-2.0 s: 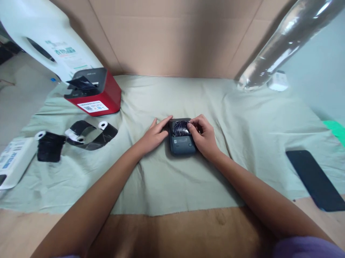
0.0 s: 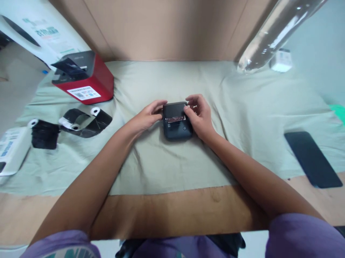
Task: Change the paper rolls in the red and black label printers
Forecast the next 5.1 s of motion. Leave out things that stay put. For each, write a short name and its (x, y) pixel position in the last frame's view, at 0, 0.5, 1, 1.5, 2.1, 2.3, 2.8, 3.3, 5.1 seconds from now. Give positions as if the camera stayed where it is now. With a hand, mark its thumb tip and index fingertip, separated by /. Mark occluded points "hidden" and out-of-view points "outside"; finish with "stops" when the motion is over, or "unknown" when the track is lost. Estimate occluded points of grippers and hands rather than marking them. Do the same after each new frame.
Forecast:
left hand: (165, 117)/(170, 102) (164, 117)/(170, 104) (161, 118)/(164, 115) (162, 127)/(163, 132) (162, 119)/(165, 118) (163, 116)/(165, 120) stops

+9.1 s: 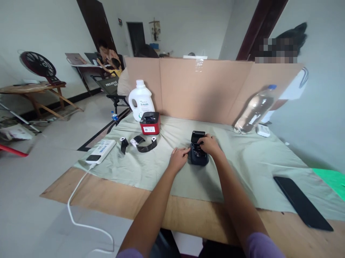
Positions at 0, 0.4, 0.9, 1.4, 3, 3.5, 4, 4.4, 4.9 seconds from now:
black paper roll with short wide tail: (123, 144) (123, 144) (123, 144) (123, 144) (123, 144) (121, 141) (142, 129) (169, 134) (168, 134)
black paper roll with narrow tail: (198, 148) (198, 147) (197, 148) (197, 147) (161, 140) stops
right hand: (202, 146)/(197, 144) (200, 150)/(197, 146) (201, 148)/(198, 146) (201, 148)/(198, 145) (157, 131)/(156, 128) (119, 145)/(122, 141) (144, 129)/(140, 123) (171, 134)/(167, 132) (160, 118)/(160, 117)

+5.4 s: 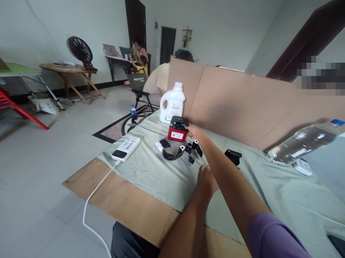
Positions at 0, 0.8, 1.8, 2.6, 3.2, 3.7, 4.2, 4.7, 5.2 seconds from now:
black label printer: (232, 158) (232, 158) (232, 158) (232, 158) (232, 158) (232, 158) (232, 158) (256, 184) (258, 189)
black paper roll with long tail: (182, 150) (182, 150) (181, 149) (236, 151) (237, 165) (233, 170) (233, 170) (236, 171) hidden
left hand: (219, 174)/(224, 176) (172, 126)/(172, 125) (172, 127)/(171, 125) (222, 138)/(219, 137) (242, 171)/(233, 160) (237, 179)/(231, 170) (238, 179)/(230, 176) stops
right hand: (185, 127)/(185, 128) (184, 127)/(183, 128) (178, 147)/(181, 146) (238, 153)/(233, 147) (245, 168)/(242, 164) (238, 169)/(233, 165) (238, 168)/(231, 164) (240, 162)/(239, 156) (239, 172)/(234, 168)

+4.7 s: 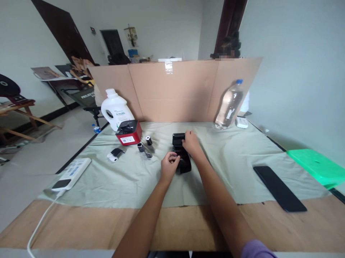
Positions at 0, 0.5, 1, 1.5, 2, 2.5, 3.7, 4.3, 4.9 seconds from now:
black label printer: (182, 156) (182, 158) (181, 156) (181, 157) (181, 157) (181, 157) (219, 134) stops
red label printer: (129, 133) (129, 133) (129, 133) (129, 133) (129, 133) (129, 133) (129, 133) (128, 133) (145, 119)
left hand: (180, 156)/(177, 156) (179, 156)/(175, 159) (174, 156)/(172, 155) (173, 155)/(174, 150) (173, 155)/(176, 151) (184, 167)/(175, 145) (172, 134)/(168, 124) unknown
right hand: (184, 141)/(184, 135) (184, 149)/(181, 148) (181, 151)/(181, 145) (182, 151)/(182, 145) (184, 152)/(182, 145) (183, 146)/(183, 145) (225, 131)/(228, 126) (131, 137)/(134, 131) (143, 127)/(149, 110)

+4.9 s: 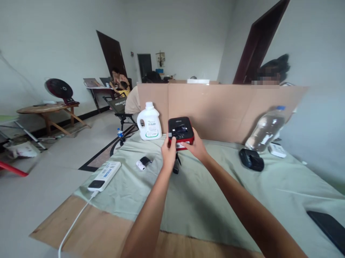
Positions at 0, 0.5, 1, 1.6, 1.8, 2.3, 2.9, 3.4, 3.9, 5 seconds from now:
red label printer: (181, 133) (219, 171) (217, 170) (216, 170) (216, 170) (216, 172) stops
left hand: (174, 137)/(171, 132) (210, 174)/(204, 164) (208, 173)/(203, 163) (208, 173)/(203, 163) (208, 173)/(203, 164) (211, 176)/(203, 163) (210, 177)/(201, 161) (206, 174)/(206, 168) (204, 171)/(205, 168) unknown
right hand: (181, 142)/(188, 126) (220, 182)/(230, 166) (217, 180)/(228, 163) (217, 180)/(228, 164) (217, 180)/(228, 164) (217, 182)/(228, 164) (217, 185)/(229, 166) (218, 186)/(229, 166) (219, 186)/(227, 166) (233, 164)/(227, 153)

